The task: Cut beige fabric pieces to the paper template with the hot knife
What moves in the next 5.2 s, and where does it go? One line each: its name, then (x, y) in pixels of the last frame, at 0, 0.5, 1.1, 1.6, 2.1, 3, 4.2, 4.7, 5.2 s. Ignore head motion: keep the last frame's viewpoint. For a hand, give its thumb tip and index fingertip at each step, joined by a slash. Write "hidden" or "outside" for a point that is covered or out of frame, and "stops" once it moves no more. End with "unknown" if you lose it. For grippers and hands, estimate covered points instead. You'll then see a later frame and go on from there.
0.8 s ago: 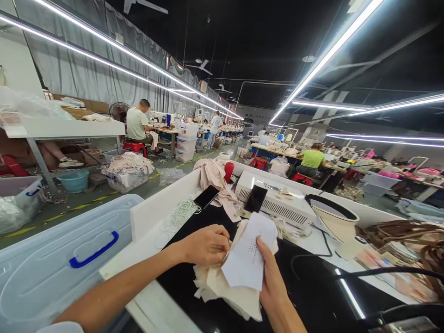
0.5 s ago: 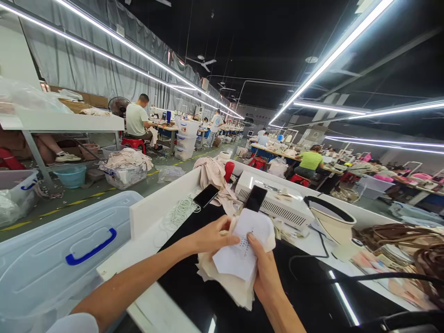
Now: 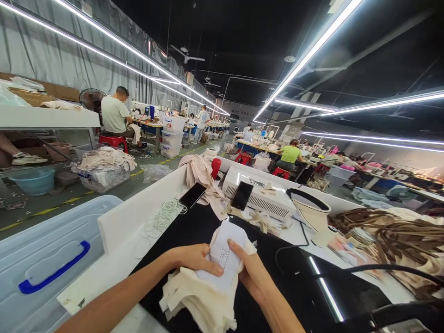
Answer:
stack of beige fabric pieces with white paper template: (212, 275) (224, 221) (257, 157) (256, 166) (254, 180) (254, 180) hidden hidden hidden
silver-white pen: hidden hidden (247, 248) (247, 248) (247, 248) (213, 241) hidden hidden hidden
left hand: (224, 275)/(224, 272) (208, 230)/(212, 234) (217, 243)/(216, 245) (218, 244)/(217, 246) (218, 242)/(217, 245) (218, 242)/(217, 243) (218, 254)/(221, 253) outside outside
right hand: (231, 237)/(226, 233) (231, 190)/(233, 187) (269, 151)/(270, 153) unknown

